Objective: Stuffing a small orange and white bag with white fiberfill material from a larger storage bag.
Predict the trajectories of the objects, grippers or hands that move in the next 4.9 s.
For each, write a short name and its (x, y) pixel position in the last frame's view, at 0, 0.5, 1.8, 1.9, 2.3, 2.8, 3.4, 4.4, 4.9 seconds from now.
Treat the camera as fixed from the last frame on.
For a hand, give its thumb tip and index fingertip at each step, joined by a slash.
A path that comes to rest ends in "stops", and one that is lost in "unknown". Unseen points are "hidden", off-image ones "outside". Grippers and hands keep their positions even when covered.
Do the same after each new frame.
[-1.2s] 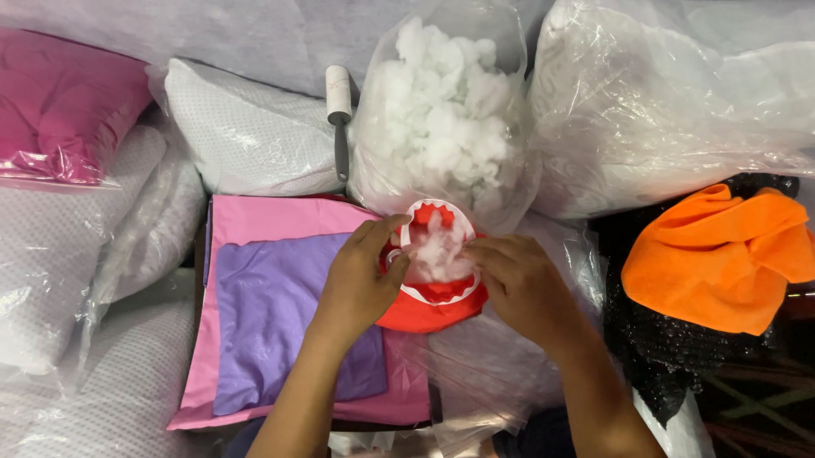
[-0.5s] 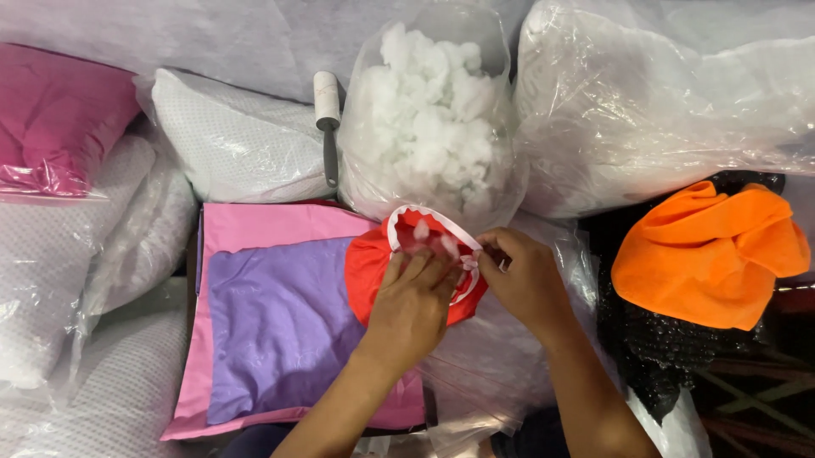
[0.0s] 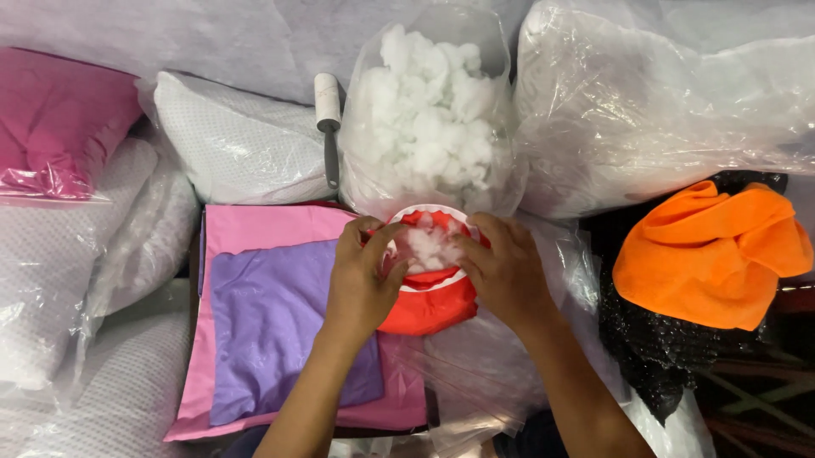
small orange bag with white rim: (427, 277) (421, 282) (419, 279) (419, 280) (422, 278) (423, 274) (416, 277) (423, 276) (423, 295)
small tuft of white fiberfill: hidden hidden (436, 118) (438, 139) (440, 244) (417, 252) (408, 252) hidden hidden
large clump of white fiberfill: hidden hidden hidden hidden (440, 156) (440, 156) (440, 156) (445, 154) (404, 224)
left hand: (408, 262)/(403, 225) (409, 258)/(414, 233) (363, 237)/(361, 211) (366, 240)/(359, 208) (391, 261)/(377, 226) (379, 254)/(380, 233) (374, 255)/(372, 231) (367, 238)/(367, 221) (377, 283)/(409, 221)
right hand: (456, 256)/(456, 240) (436, 265)/(421, 254) (453, 115)/(452, 95) (461, 128)/(462, 113) (453, 242)/(471, 237) (403, 275)/(390, 257) (440, 283)/(433, 269) (501, 168)/(498, 158) (423, 293)/(417, 294)

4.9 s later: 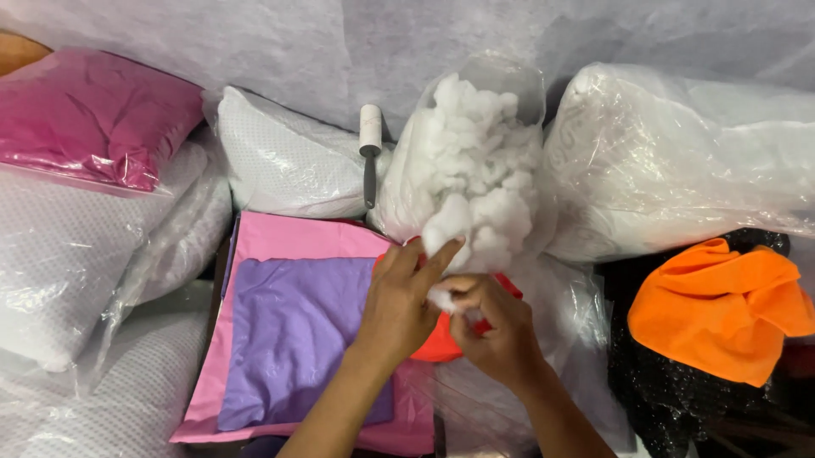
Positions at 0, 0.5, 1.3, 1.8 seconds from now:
large clump of white fiberfill: (456, 242) (447, 259) (421, 240) (438, 248)
left hand: (415, 297)/(455, 241) (420, 276)/(431, 256) (403, 259)/(403, 233) (449, 286)/(419, 252)
right hand: (461, 309)/(458, 309) (515, 298)/(516, 298) (447, 317)/(465, 288) (490, 290)/(494, 291)

